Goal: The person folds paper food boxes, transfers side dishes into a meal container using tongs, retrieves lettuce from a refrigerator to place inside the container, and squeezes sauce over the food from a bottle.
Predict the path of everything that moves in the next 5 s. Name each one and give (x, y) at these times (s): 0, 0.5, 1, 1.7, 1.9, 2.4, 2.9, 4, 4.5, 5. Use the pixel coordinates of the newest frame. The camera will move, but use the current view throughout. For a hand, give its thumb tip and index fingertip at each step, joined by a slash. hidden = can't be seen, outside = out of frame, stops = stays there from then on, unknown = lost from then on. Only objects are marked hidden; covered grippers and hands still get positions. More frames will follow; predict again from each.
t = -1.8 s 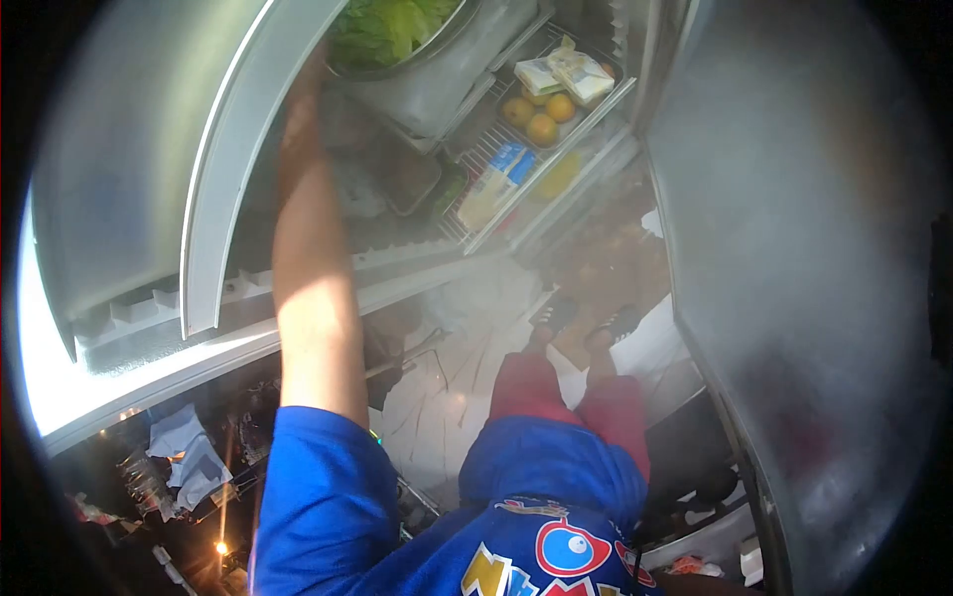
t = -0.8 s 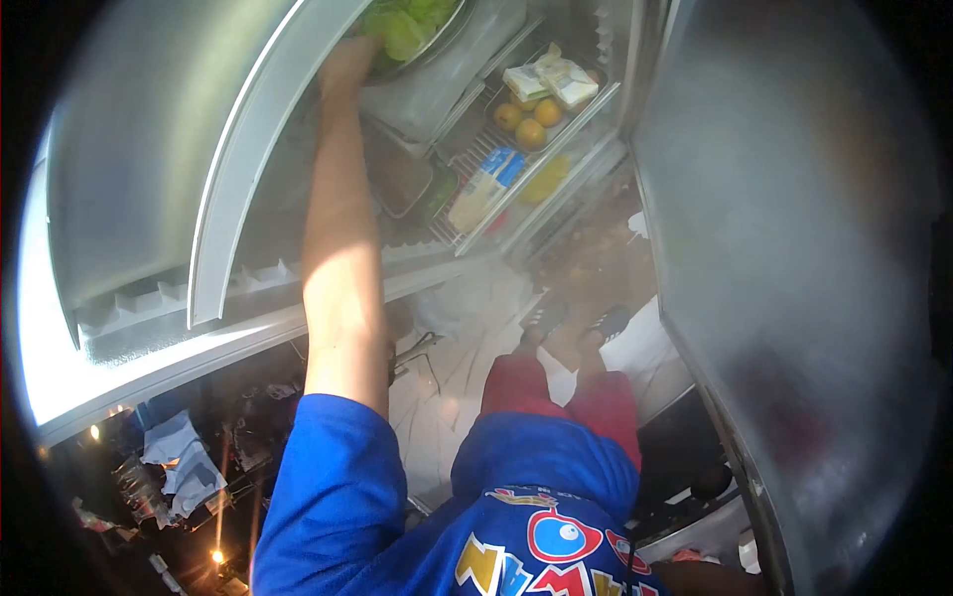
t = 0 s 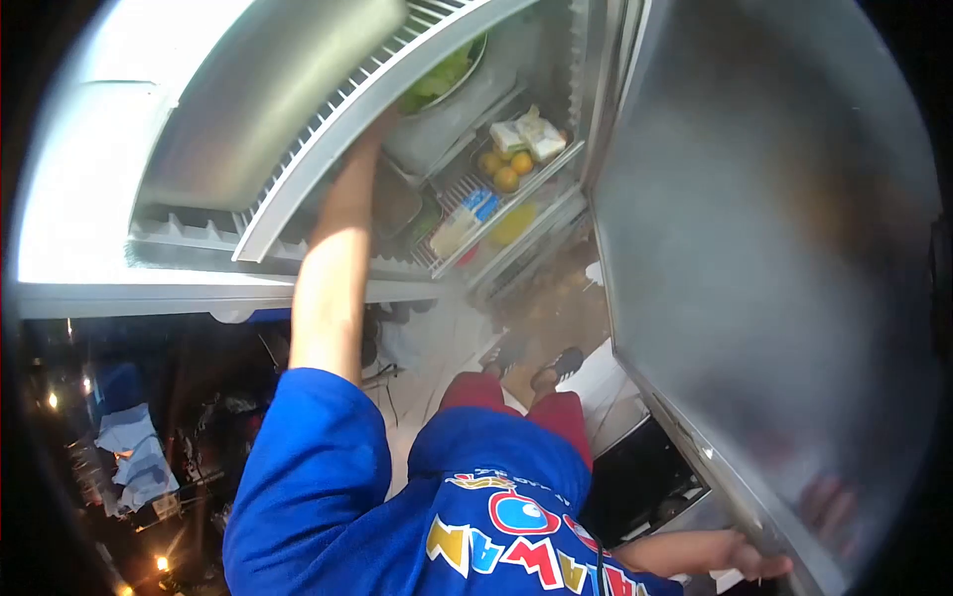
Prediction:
glass refrigerator door: (759, 268) (872, 317) outside stops
lettuce leaf: hidden (506, 427) (509, 491) outside outside outside outside outside outside outside
left hand: (402, 90)/(384, 69) (502, 426)/(512, 415) (515, 499)/(528, 493) outside outside outside outside outside outside outside
right hand: (790, 551)/(846, 500) (622, 583)/(698, 579) (501, 563)/(545, 568) outside outside outside outside outside outside outside

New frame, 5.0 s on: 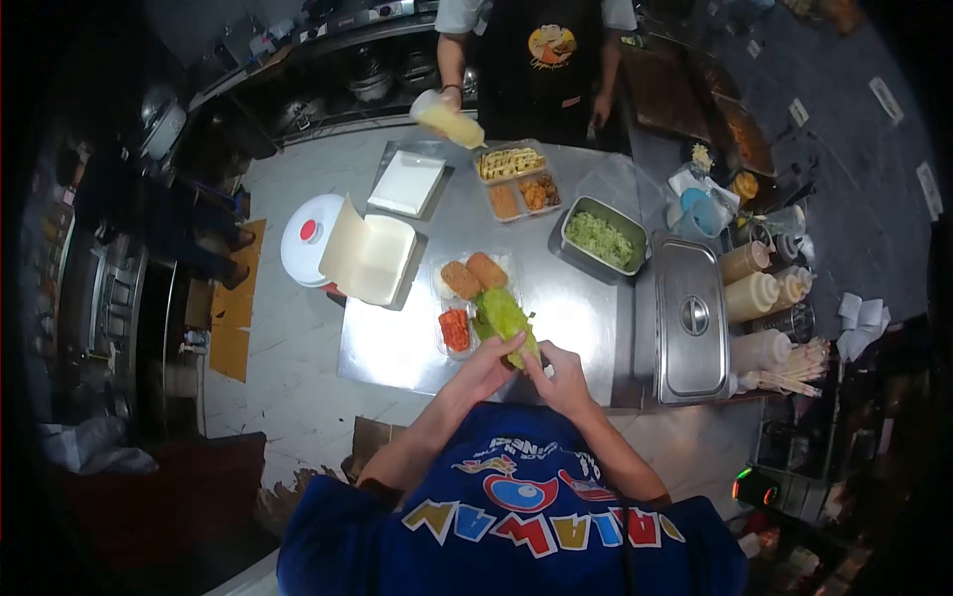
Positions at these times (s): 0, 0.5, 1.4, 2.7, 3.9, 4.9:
glass refrigerator door: (259, 581) (259, 581) (259, 581) (259, 581) outside outside
lettuce leaf: (508, 323) (506, 312) (541, 178) (351, 526) outside hidden
left hand: (519, 330)/(530, 331) (521, 319)/(529, 322) (544, 184)/(534, 187) (361, 541)/(360, 533) outside (430, 565)/(432, 560)
right hand: (526, 356)/(531, 357) (528, 336)/(529, 340) (629, 443)/(621, 441) (615, 433)/(611, 435) outside (371, 587)/(335, 559)

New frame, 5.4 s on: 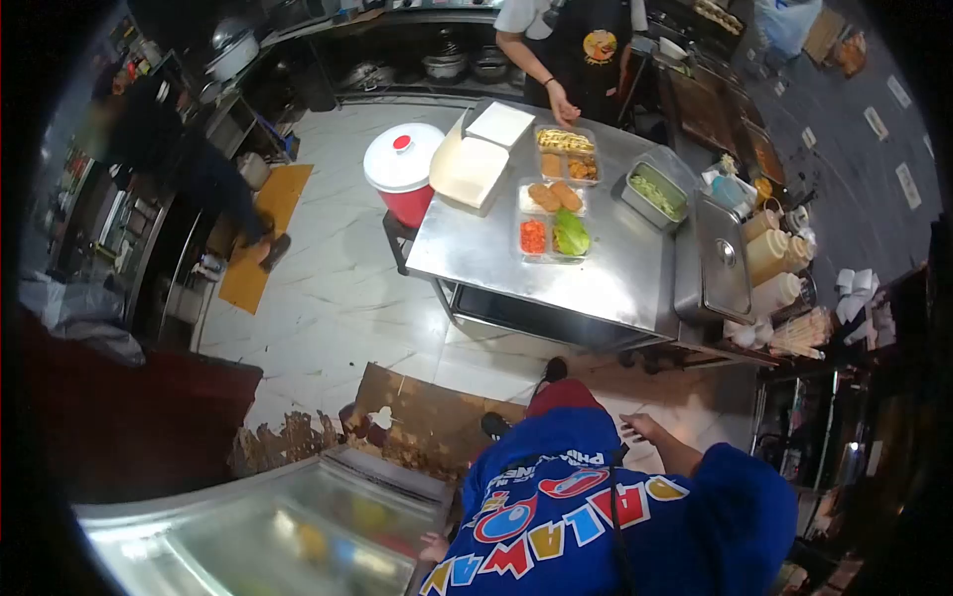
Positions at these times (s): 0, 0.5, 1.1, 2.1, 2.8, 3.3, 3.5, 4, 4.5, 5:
large squeeze bottle of cream-colored sauce: (765, 250) (765, 250) (765, 250) (765, 250) (765, 250) (765, 250) (765, 250) (765, 250) (795, 206) (770, 229)
left hand: (410, 523)/(418, 518) (449, 416)/(445, 419) (551, 327)/(542, 324) (711, 256)/(709, 259) (524, 220)/(522, 219) (525, 228)/(524, 225) (544, 197)/(540, 180) (778, 263)/(776, 225) (818, 209)/(808, 176) (797, 251)/(804, 194)
right hand: (616, 414)/(617, 419) (628, 430)/(626, 431) (642, 398)/(632, 392) (647, 355)/(645, 349) (608, 237)/(605, 236) (701, 231)/(695, 227) (810, 257)/(811, 254) (822, 278)/(822, 271) (833, 301)/(834, 294) (764, 278)/(716, 255)

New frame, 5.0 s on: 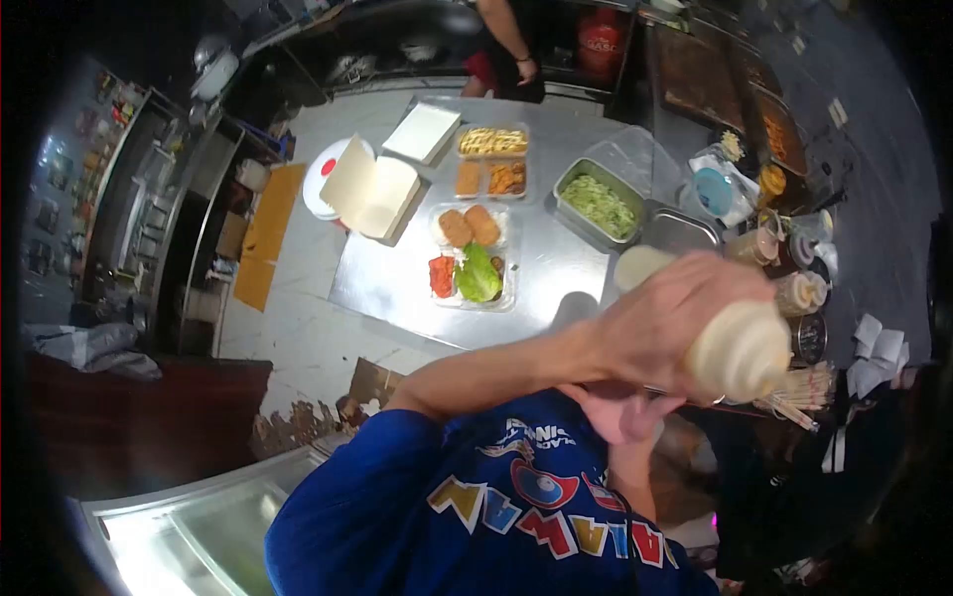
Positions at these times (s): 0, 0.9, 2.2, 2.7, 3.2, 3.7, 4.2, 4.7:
large squeeze bottle of cream-colored sauce: (700, 320) (551, 273) (469, 191) (497, 191) (517, 203) (534, 224) (553, 237) (514, 244)
left hand: (721, 394)/(765, 291) (418, 270)/(417, 255) (405, 273)/(408, 262) (405, 274)/(408, 262) (406, 275)/(409, 262) (405, 273)/(410, 264) (408, 276)/(411, 263) (415, 281)/(410, 260)
right hand: (666, 402)/(592, 350) (576, 271)/(566, 246) (436, 187)/(458, 166) (467, 190)/(488, 168) (488, 195)/(517, 176) (515, 206)/(544, 191) (556, 225)/(575, 216) (538, 230)/(533, 221)

